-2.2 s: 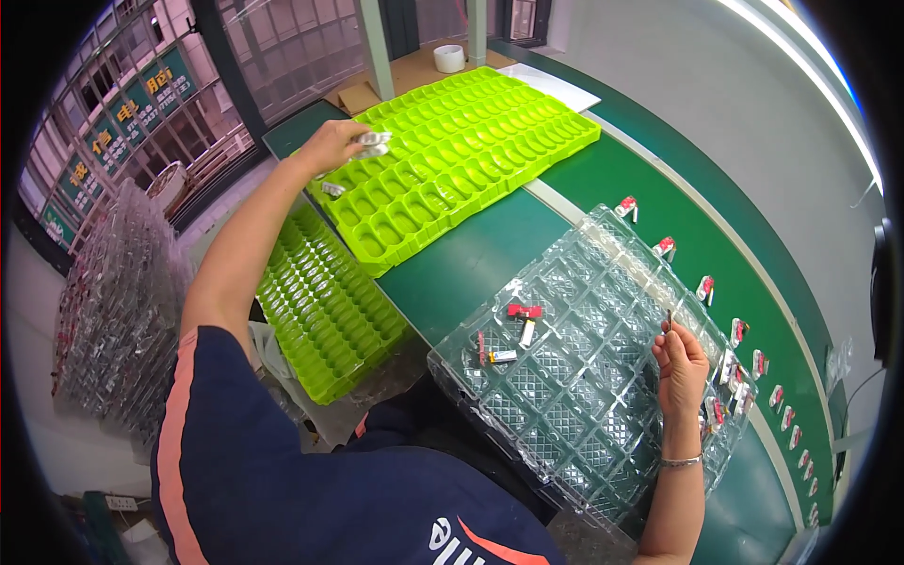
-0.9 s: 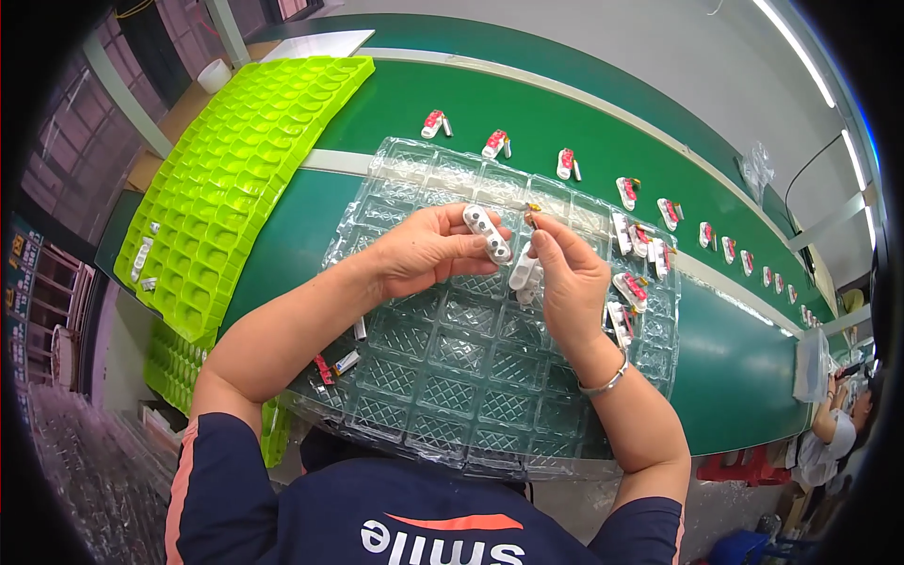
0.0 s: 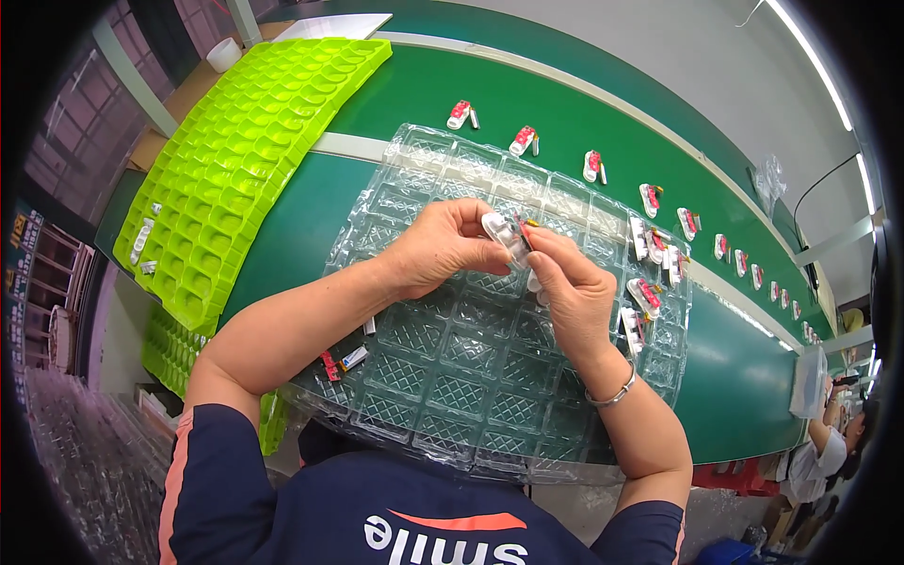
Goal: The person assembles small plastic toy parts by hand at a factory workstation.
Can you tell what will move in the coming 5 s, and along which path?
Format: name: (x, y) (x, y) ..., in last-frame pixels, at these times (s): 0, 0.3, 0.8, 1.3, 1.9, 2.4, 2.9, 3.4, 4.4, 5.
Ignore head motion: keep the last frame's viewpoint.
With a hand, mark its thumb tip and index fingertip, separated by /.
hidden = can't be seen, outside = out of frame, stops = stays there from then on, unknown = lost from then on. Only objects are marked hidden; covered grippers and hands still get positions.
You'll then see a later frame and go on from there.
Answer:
white plastic housing: (504, 236) (506, 259) (505, 233) (502, 238) (502, 244) (500, 245) (501, 245) (503, 241) (497, 240) (504, 234)
red circuit board with battery: (525, 230) (542, 221) (520, 228) (513, 232) (516, 242) stops
right hand: (535, 257)/(533, 237) (548, 249)/(546, 227) (538, 252)/(534, 232) (535, 257)/(527, 241) (531, 265)/(527, 247) (536, 261)/(528, 241) (534, 263)/(526, 245) (539, 259)/(531, 243) (528, 263)/(527, 244) (515, 264)/(508, 256)

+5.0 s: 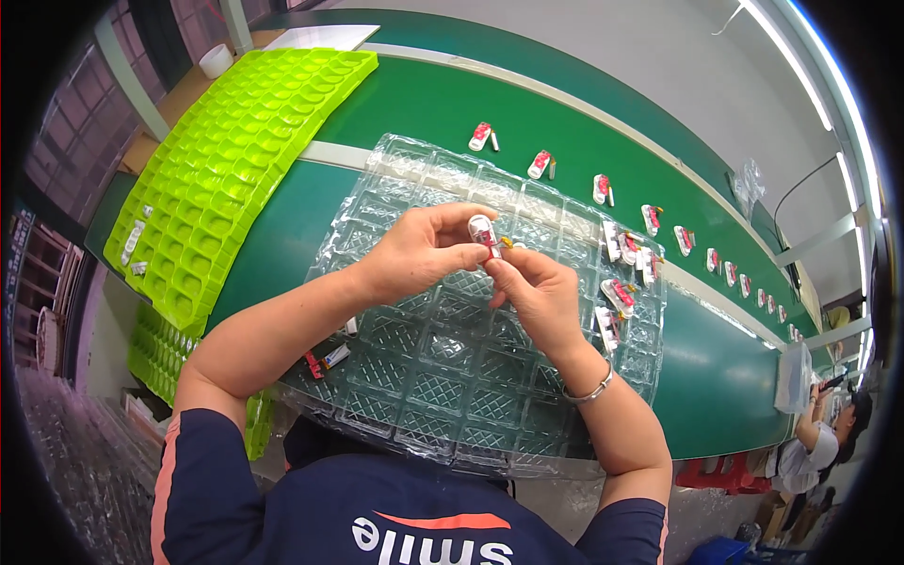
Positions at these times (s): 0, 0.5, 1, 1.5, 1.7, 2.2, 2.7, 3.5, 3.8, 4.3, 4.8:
white plastic housing: (483, 234) (422, 104) (419, 113) (414, 130) stops
red circuit board with battery: (490, 242) (424, 100) (420, 108) (414, 123) stops
white plastic housing: (512, 278) (512, 278) (512, 278) (536, 267) (509, 251) (421, 203) (337, 283) (450, 209) (440, 229) (456, 250) (466, 264)
red circuit board with battery: (350, 326) (350, 326) (350, 326) (350, 326) (350, 326) (350, 326) (343, 302) (484, 256) (538, 212) (525, 217) (502, 229)
left hand: (486, 248)/(495, 220) (424, 93)/(414, 84) (476, 156)/(485, 139) (497, 271)/(519, 264) (495, 264)/(513, 256) (432, 191)/(452, 170) (345, 301)/(355, 279) (476, 230)/(477, 233) (444, 183)/(492, 219) (475, 244)/(496, 252) (474, 236)/(489, 255)
right hand: (494, 265)/(488, 258) (443, 364)/(445, 357) (449, 363)/(454, 358) (494, 293)/(491, 291) (512, 262)/(504, 262) (551, 239)/(526, 239) (539, 249)/(517, 248) (498, 262)/(498, 248) (547, 231)/(533, 225) (544, 235)/(525, 224) (522, 249)/(509, 233)

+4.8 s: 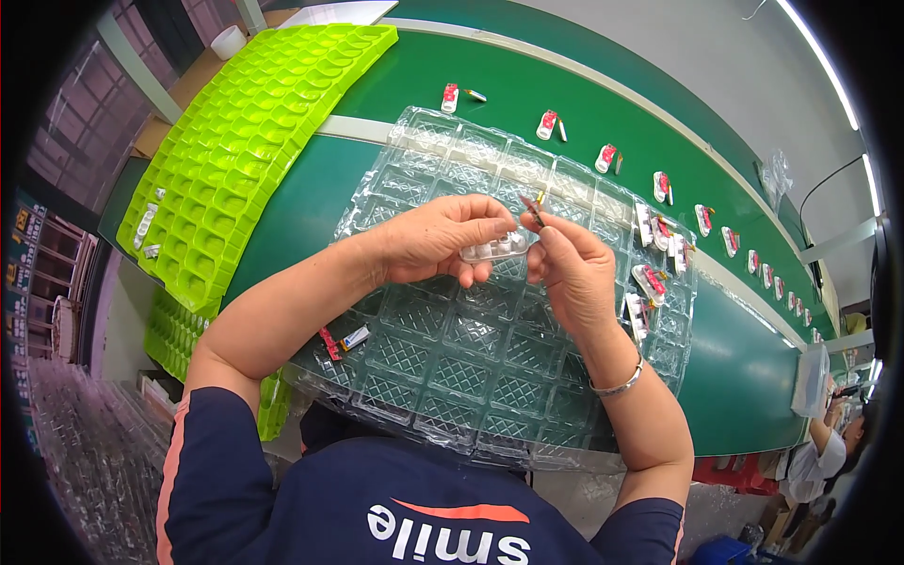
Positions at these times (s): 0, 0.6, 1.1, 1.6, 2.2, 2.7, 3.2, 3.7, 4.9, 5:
white plastic housing: (494, 247) (504, 218) (507, 221) (504, 216) (497, 202) (502, 219) (497, 215) (459, 119) (415, 100) (415, 100)
red circuit board with battery: (534, 210) (527, 214) (527, 214) (536, 209) (523, 212) (520, 216) (513, 219) (458, 116) (416, 95) (416, 95)
white plastic housing: (556, 270) (556, 270) (556, 270) (556, 270) (556, 270) (556, 270) (556, 270) (556, 270) (563, 260) (561, 223)
left hand: (502, 216)/(517, 236) (501, 222)/(513, 197) (501, 229)/(515, 199) (504, 216)/(519, 193) (492, 181)/(515, 190) (505, 228)/(516, 211) (502, 235)/(512, 213) (446, 98)/(460, 99) (569, 259)/(574, 249) (566, 227)/(563, 213)
right hand: (553, 231)/(538, 213) (543, 237)/(533, 219) (544, 238)/(540, 219) (546, 234)/(540, 217) (542, 233)/(537, 215) (539, 239)/(534, 221) (529, 245)/(525, 227) (518, 260)/(516, 233) (495, 318)/(471, 312) (501, 315)/(478, 308)

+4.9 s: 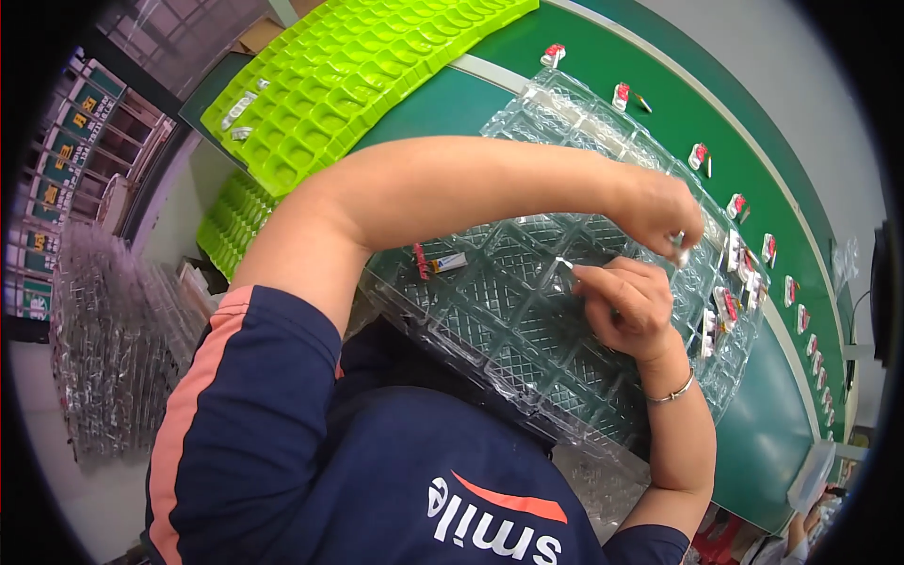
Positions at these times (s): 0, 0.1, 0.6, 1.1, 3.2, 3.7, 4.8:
white plastic housing: (679, 249) (694, 211) (421, 266) (581, 152) (637, 188) stops
red circuit board with battery: (427, 261) (427, 261) (443, 261) (609, 201) (648, 204) (642, 202) (654, 195)
left hand: (670, 257)/(677, 249) (681, 224)/(679, 211) (424, 284)/(441, 265) (599, 184)/(601, 184) (625, 220)/(627, 206) stops
right hand: (596, 287)/(584, 270) (602, 286)/(590, 269) (600, 278)/(590, 261) (629, 245)/(618, 233) (640, 234)/(645, 218) (634, 235)/(639, 219) (642, 230)/(644, 218)

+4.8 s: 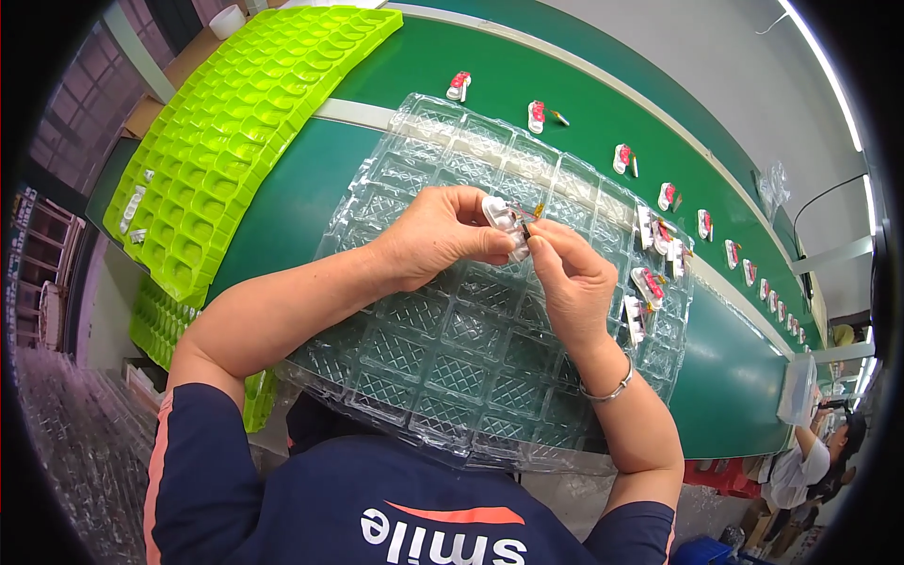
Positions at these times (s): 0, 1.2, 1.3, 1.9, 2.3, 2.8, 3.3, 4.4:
white plastic housing: (504, 225) (492, 209) (483, 206) (374, 71) (372, 78) (417, 83) stops
red circuit board with battery: (525, 220) (509, 215) (501, 213) (373, 62) (375, 74) (420, 78) stops
white and red assembled part: (633, 318) (633, 318) (633, 318) (633, 318) (633, 318) (633, 318) (633, 367) (468, 238)
white and red assembled part: (648, 285) (648, 285) (648, 285) (648, 285) (648, 285) (648, 285) (648, 285) (723, 322)
left hand: (514, 242)/(515, 226) (507, 238)/(509, 220) (505, 235)/(509, 217) (381, 59)/(384, 62) (372, 69)/(368, 68) (563, 168)/(571, 161) (630, 375)/(655, 368) (455, 241)/(476, 213)
right hand: (532, 246)/(531, 233) (519, 247)/(523, 227) (515, 245)/(519, 225) (504, 261)/(490, 242) (490, 271)/(482, 252) (512, 253)/(510, 240) (721, 265)/(715, 251) (713, 325)/(720, 320)

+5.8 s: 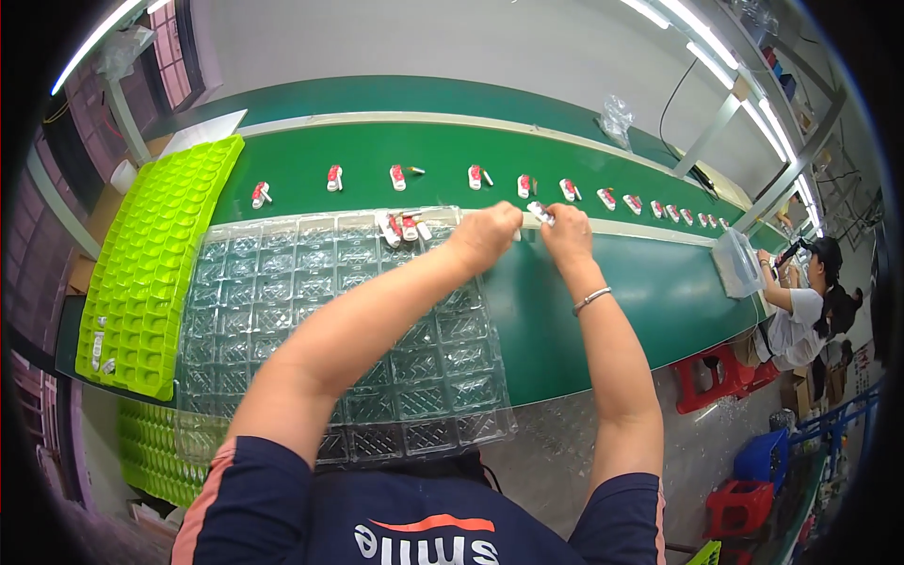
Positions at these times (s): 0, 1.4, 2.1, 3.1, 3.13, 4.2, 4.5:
white and red assembled part: (541, 213) (535, 232) stops
white and red assembled part: (388, 229) (418, 210) (515, 296) (507, 295) stops
white and red assembled part: (408, 227) (444, 211) (559, 289) stops
white and red assembled part: (516, 232) hidden (502, 247) stops
clear plastic compartment tray: (336, 322) (336, 322) (336, 322) (449, 269) (454, 276) (601, 428) (610, 423)
left hand: (509, 232)/(515, 225) (424, 223)/(421, 183) (464, 311)/(483, 257) (183, 341)/(164, 301) (193, 346)/(174, 303) (360, 393)/(379, 378) (344, 401)/(361, 386)
right hand: (548, 221)/(550, 211) (456, 231)/(453, 215) (521, 324)/(533, 309) (598, 413)/(632, 375) (606, 418)/(636, 381) (610, 498)/(611, 495) (627, 466)/(628, 463)

